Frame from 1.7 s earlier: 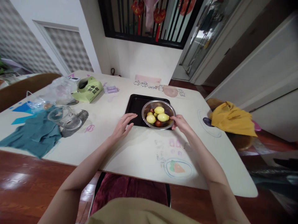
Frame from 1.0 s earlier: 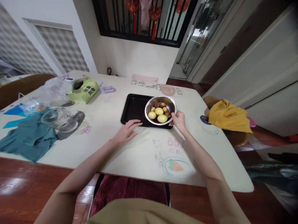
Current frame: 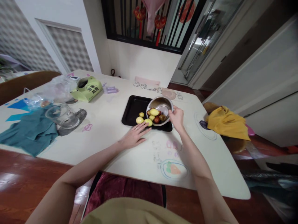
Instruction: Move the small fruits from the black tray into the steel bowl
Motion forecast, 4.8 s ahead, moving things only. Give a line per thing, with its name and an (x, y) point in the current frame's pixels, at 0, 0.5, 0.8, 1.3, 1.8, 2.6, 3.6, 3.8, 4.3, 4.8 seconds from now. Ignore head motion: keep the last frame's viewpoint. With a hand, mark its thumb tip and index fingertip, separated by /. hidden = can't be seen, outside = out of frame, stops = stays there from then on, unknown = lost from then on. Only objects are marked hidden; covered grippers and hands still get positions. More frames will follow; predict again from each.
steel bowl: (160, 111) (162, 112) (163, 112) (165, 111) (169, 110) (171, 110) (147, 145) stops
small dark red jujube: hidden hidden hidden hidden (165, 119) (165, 120) (165, 120) (165, 120) (165, 120) (149, 129)
small golden jujube: hidden (165, 118) (162, 121) (160, 122) (164, 125) stops
left hand: (146, 140)/(152, 128) (146, 140)/(151, 129) (146, 141)/(150, 130) (146, 141)/(151, 130) (146, 141)/(150, 131) (145, 141)/(150, 130) (131, 126)/(140, 121) (133, 129)/(142, 124) (136, 136)/(145, 134) (135, 138)/(140, 139)
right hand: (170, 111)/(167, 109) (171, 111)/(169, 105) (172, 111)/(170, 105) (174, 110)/(172, 103) (177, 110)/(175, 103) (180, 110)/(179, 101) (159, 120)/(158, 120) (169, 119)/(165, 117) (166, 122)/(161, 119) (150, 133)/(147, 129)

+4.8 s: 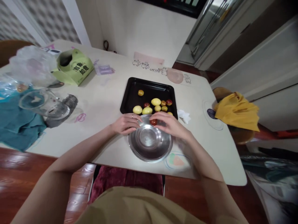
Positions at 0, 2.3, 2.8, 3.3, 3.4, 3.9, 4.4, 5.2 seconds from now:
small dark red jujube: (153, 122) (146, 128) stops
small yellow-brown jujube: (141, 93) (143, 91) (157, 122) (154, 130) (152, 131) (153, 135) (154, 135) (149, 136)
left hand: (136, 132)/(141, 131) (142, 95)/(144, 90) (155, 125)/(156, 115) (153, 130)/(155, 121) (152, 130)/(154, 120) (151, 131)/(155, 125) (142, 132)/(146, 135) (135, 141)/(135, 145)

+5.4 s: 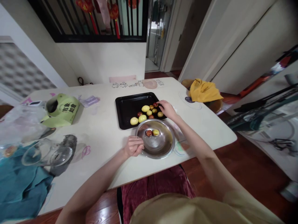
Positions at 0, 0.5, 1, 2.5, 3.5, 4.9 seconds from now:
small mottled red jujube: (156, 105) (155, 105) (153, 132) (145, 141) stops
small green jujube: (155, 111) (155, 111) (155, 111) (155, 111) (156, 111) (151, 144)
left hand: (142, 146)/(142, 151) (136, 144)/(142, 147) (136, 144)/(144, 145) (137, 143)/(142, 148) (137, 144)/(144, 146) (140, 144)/(146, 146)
right hand: (160, 106)/(155, 105) (156, 106)/(153, 105) (152, 136)/(149, 130) (149, 136)/(148, 133) (156, 114)/(152, 110) (153, 146)/(147, 145)

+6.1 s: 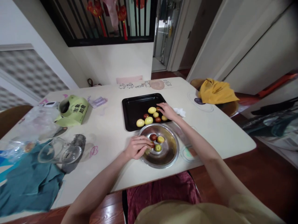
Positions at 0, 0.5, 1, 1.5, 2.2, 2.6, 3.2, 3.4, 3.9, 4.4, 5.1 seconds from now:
small orange-brown jujube: (158, 108) (162, 109) (162, 140) (163, 146) stops
small red-brown jujube: (158, 119) (158, 119) (158, 119) (158, 119) (158, 119) (158, 119) (158, 118) (159, 117) (151, 135) (150, 138) (150, 137)
right hand: (159, 109)/(155, 106) (162, 112)/(159, 109) (164, 142)/(157, 139) (164, 147)/(158, 148) (162, 148)/(162, 149) (160, 120)/(157, 121) (159, 120)/(153, 117) (158, 121)/(153, 116) (152, 139)/(145, 134) (152, 140)/(145, 139) (158, 124)/(155, 122)

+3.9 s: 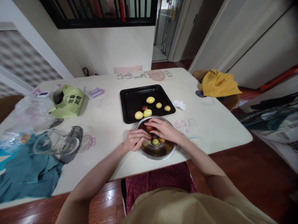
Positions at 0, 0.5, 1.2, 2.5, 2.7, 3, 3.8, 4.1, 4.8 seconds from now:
small yellow-green jujube: (159, 105) (159, 105) (159, 105) (160, 113) (156, 138) (155, 148) (150, 143) stops
right hand: (150, 131)/(143, 126) (151, 133)/(143, 131) (157, 117)/(154, 115) (160, 117)/(157, 112) (157, 142)/(153, 139) (156, 150)/(154, 151) (154, 147)/(150, 148) (155, 119)/(150, 120) (151, 110)/(144, 109)

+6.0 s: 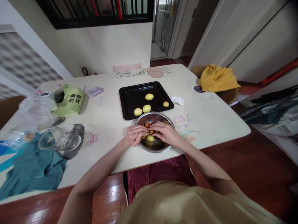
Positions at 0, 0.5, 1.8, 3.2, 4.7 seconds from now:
small golden jujube: (166, 104) (166, 104) (165, 105) (165, 137) (161, 139)
right hand: (152, 134)/(147, 131) (153, 135)/(148, 135) (164, 106)/(161, 104) (163, 139)/(160, 136) (161, 131)/(156, 129)

